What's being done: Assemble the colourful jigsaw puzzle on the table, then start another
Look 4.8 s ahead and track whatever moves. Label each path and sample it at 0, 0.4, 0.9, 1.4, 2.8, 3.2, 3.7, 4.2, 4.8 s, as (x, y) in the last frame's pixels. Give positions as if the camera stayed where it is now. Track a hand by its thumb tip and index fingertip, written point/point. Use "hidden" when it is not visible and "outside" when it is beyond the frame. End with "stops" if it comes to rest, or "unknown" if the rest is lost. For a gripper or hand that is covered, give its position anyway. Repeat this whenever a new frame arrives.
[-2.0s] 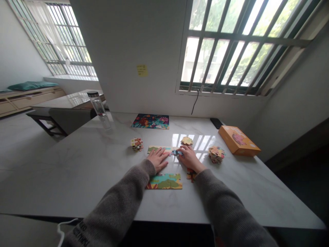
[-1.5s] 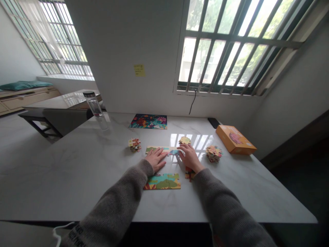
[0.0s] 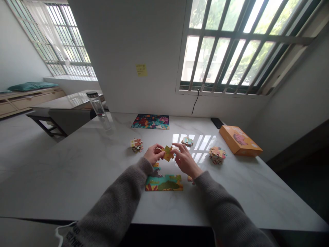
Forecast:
yellow-green puzzle piece: (168, 153) (169, 151) (168, 151) (171, 163) (172, 164) (181, 175) (176, 172) (176, 171) (180, 176)
yellow-orange corner puzzle piece: (190, 179) (190, 179) (190, 179) (190, 179) (190, 179) (190, 179) (190, 179) (196, 170) (187, 180)
left hand: (168, 152)/(164, 150) (167, 151)/(162, 151) (166, 150)/(162, 151) (168, 159)/(168, 157) (159, 162)/(158, 163) (160, 163)/(160, 163) (174, 180)/(173, 171) (172, 179)/(171, 171) (178, 185)/(179, 174)
right hand: (178, 157)/(169, 153) (172, 157)/(169, 150) (172, 159)/(169, 152) (175, 169)/(172, 162) (175, 170)/(174, 163) (185, 181)/(182, 173) (181, 180)/(179, 170) (196, 173)/(193, 165) (184, 184)/(182, 173)

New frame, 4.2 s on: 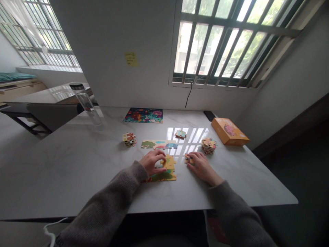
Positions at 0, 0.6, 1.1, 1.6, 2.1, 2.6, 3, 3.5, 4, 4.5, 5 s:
yellow-green puzzle piece: (170, 162) (173, 167) (176, 171) (175, 172) (176, 171) (176, 171) (175, 171) (173, 174) stops
yellow-orange corner puzzle piece: (189, 161) (179, 170) (183, 174) (183, 174) (183, 173) (183, 174) (183, 174) (176, 178) stops
orange and brown puzzle piece: hidden (192, 156) (192, 156) (192, 156) (192, 156) (192, 156) (192, 156) (192, 156) (192, 158) (189, 159) (181, 156)
left hand: (166, 170)/(164, 163) (171, 175)/(172, 165) (169, 178)/(171, 176) (171, 179)/(176, 175) (170, 177)/(175, 174) (169, 178)/(178, 174) (169, 177)/(175, 173) (166, 166)/(170, 164) (150, 150)/(154, 150) (146, 152)/(149, 151) (149, 153)/(152, 153)
right hand: (189, 164)/(186, 156) (177, 174)/(175, 164) (184, 178)/(180, 175) (183, 179)/(179, 177) (184, 177)/(180, 174) (185, 178)/(180, 174) (183, 178)/(178, 174) (194, 164)/(189, 160) (194, 163)/(190, 156) (190, 163)/(187, 154) (182, 152)/(180, 142)

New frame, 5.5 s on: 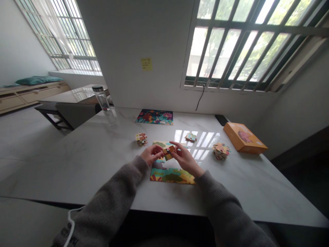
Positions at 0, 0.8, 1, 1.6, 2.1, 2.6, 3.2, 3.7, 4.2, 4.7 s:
orange and brown puzzle piece: (169, 152) (165, 155) (165, 155) (165, 155) (168, 152) (167, 154) (165, 156) (158, 157) (156, 156) (156, 157)
left hand: (165, 153)/(163, 151) (163, 151)/(162, 149) (163, 150)/(161, 149) (163, 150)/(162, 149) (154, 143)/(154, 138) (157, 157)/(159, 151) (159, 174)/(158, 163) (146, 162)/(147, 158) (149, 167)/(153, 161) (152, 170)/(156, 161)
right hand: (170, 152)/(168, 143) (168, 156)/(171, 158) (170, 156)/(170, 155) (169, 162)/(166, 153) (172, 159)/(170, 149) (171, 160)/(168, 156) (169, 163)/(168, 161) (161, 162)/(160, 160) (160, 160)/(158, 160) (161, 160)/(157, 159)

